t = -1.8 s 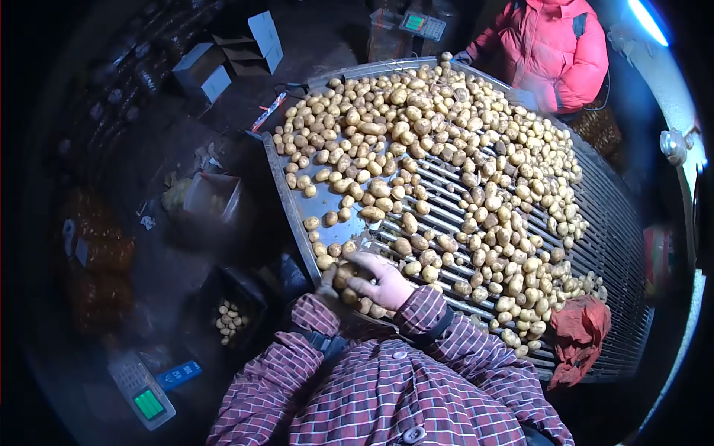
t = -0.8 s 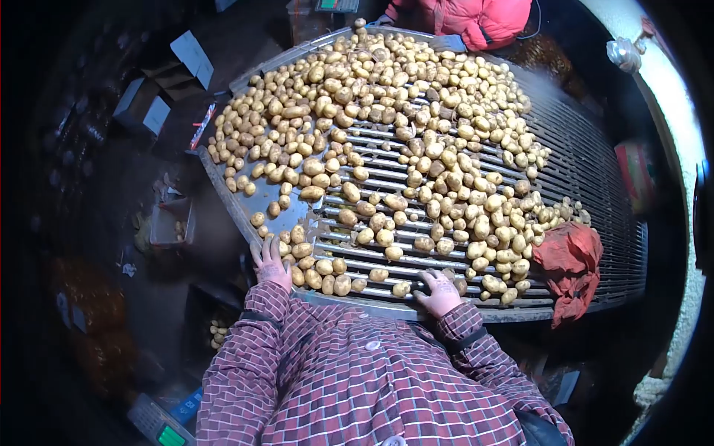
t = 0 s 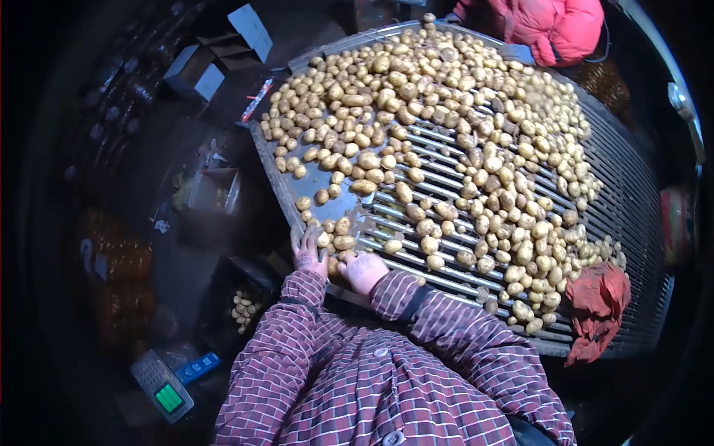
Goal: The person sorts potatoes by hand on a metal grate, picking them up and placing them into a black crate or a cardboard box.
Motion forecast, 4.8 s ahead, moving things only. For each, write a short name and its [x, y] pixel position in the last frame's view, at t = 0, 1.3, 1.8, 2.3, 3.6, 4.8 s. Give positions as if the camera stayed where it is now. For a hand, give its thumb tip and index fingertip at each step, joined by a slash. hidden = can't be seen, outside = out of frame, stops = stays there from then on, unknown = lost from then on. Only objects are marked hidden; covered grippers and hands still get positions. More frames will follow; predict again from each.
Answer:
handful of yellow potatoes: [336, 264] [245, 285] hidden hidden hidden hidden
handful of large yellow potatoes: hidden hidden hidden hidden [422, 225] [426, 274]
left hand: [327, 252]/[320, 230] [229, 281]/[241, 277] [280, 189]/[276, 171] [317, 175]/[311, 145] [410, 191]/[419, 153] [383, 185]/[389, 192]
right hand: [347, 274]/[345, 266] [252, 268]/[256, 254] [413, 274]/[420, 265] [422, 296]/[444, 286] [443, 212]/[430, 199] [439, 263]/[425, 255]

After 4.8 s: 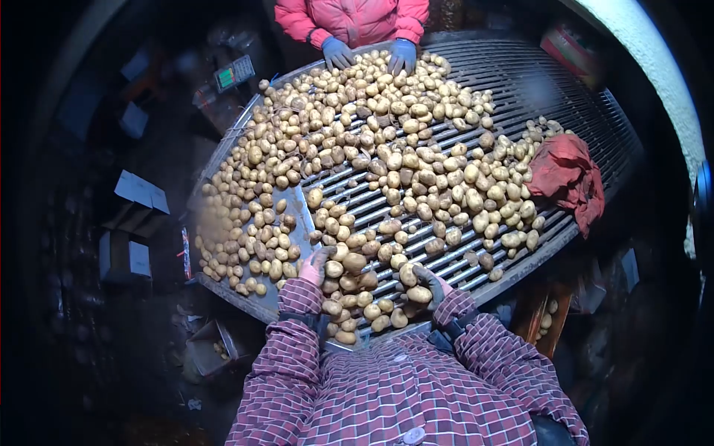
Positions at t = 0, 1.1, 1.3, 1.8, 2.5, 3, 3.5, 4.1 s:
handful of large yellow potatoes: [414, 284] [345, 317] [319, 338] [290, 419] hidden hidden hidden hidden
handful of yellow potatoes: hidden hidden hidden hidden [312, 201] [311, 193] [257, 270] [301, 416]
left hand: [327, 250]/[335, 250] [329, 295]/[350, 290] [317, 319]/[332, 323] [281, 421]/[284, 409] [342, 226]/[318, 204] [323, 200]/[309, 186] [247, 270]/[256, 262] [290, 407]/[293, 408]
right hand: [415, 268]/[401, 271] [330, 308]/[325, 283] [318, 345]/[298, 316] [327, 335]/[318, 320] [400, 302]/[395, 291] [400, 288]/[398, 284] [407, 282]/[403, 283] [398, 271]/[398, 265]

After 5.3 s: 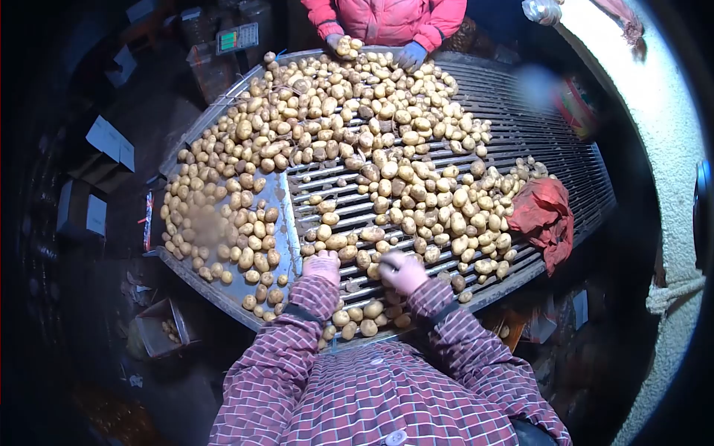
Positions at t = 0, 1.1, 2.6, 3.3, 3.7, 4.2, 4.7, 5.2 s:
round tan potato: hidden hidden [292, 332] [273, 332] [153, 323] hidden hidden hidden
left hand: [335, 271]/[330, 256] [261, 335]/[280, 329] [285, 331]/[289, 315] [268, 327]/[268, 315] [166, 329]/[169, 325] [334, 338]/[338, 314] [307, 313]/[302, 291] [292, 288]/[284, 261]
right hand: [380, 267]/[380, 260] [322, 340]/[308, 310] [381, 305]/[376, 294] [377, 309]/[371, 300] [397, 297]/[394, 288] [376, 333]/[373, 293] [373, 266]/[371, 232] [308, 277]/[300, 235]

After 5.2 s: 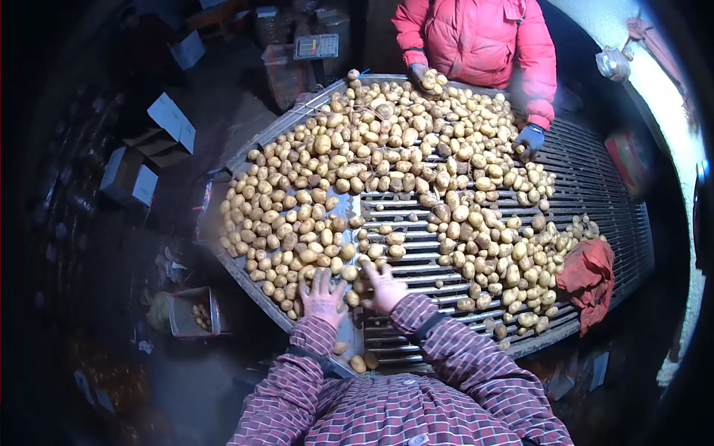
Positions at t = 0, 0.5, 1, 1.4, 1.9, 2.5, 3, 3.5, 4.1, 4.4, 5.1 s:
left hand: [347, 310]/[345, 284] [322, 238]/[319, 225] [351, 141]/[338, 125] [379, 171]/[367, 155] [410, 277]/[404, 244] [326, 239]/[322, 231] [326, 231]/[321, 226] [327, 235]/[322, 227] [326, 233]/[325, 225] [400, 197]/[403, 180] [405, 200]/[410, 191]
right hand: [366, 304]/[367, 263] [425, 296]/[434, 272] [419, 297]/[426, 274] [419, 296]/[426, 275] [422, 296]/[429, 276] [453, 223]/[460, 205] [424, 205]/[429, 190] [431, 305]/[434, 279] [406, 250]/[413, 237] [429, 272]/[424, 255] [451, 230]/[452, 217]

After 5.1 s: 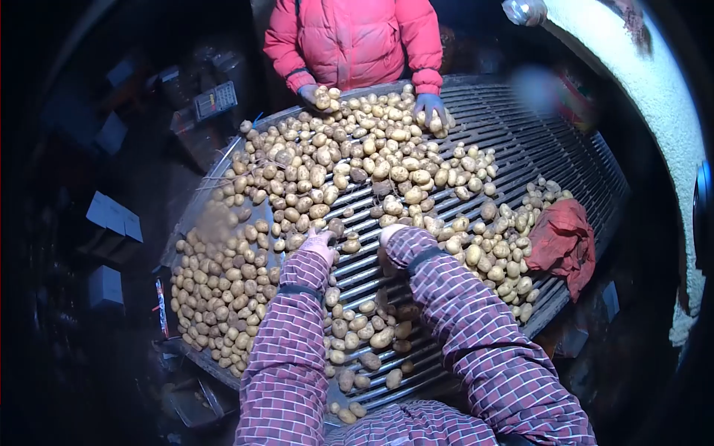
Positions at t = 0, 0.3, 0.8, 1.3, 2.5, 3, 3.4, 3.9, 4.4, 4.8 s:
handful of tan potatoes: hidden [298, 282] outside outside hidden hidden hidden hidden hidden hidden
pair of large potatoes: hidden [379, 282] [354, 334] hidden hidden hidden hidden hidden hidden hidden
large round yellow potato: hidden hidden hidden hidden [317, 410] [371, 391] [512, 370] hidden hidden hidden
left hand: [330, 249]/[333, 236] [297, 274]/[298, 260] outside outside [314, 424]/[298, 405] [358, 405]/[356, 390] [351, 379]/[355, 367] [352, 374]/[353, 362] [349, 376]/[348, 365] [394, 314]/[391, 288]
right hand: [388, 264]/[386, 248] [374, 279]/[380, 263] [357, 318]/[334, 304] [296, 440]/[290, 428] [325, 426]/[309, 394] [365, 403]/[355, 378] [522, 364]/[519, 357] [548, 341]/[548, 334] [450, 259]/[460, 242] [428, 352]/[424, 326]

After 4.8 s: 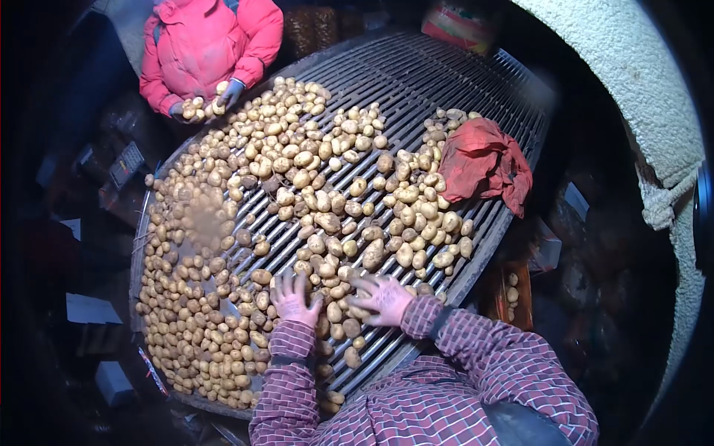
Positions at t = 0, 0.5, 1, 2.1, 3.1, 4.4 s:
left hand: [319, 297]/[304, 274] [335, 341]/[322, 315] [337, 356]/[325, 339] [292, 360]/[292, 343] [261, 441]/[264, 426] [312, 312]/[302, 289]
right hand: [365, 322]/[350, 298] [309, 232]/[307, 200] [368, 301]/[356, 285] [311, 301]/[300, 302] [295, 361]/[285, 358] [346, 330]/[332, 314]

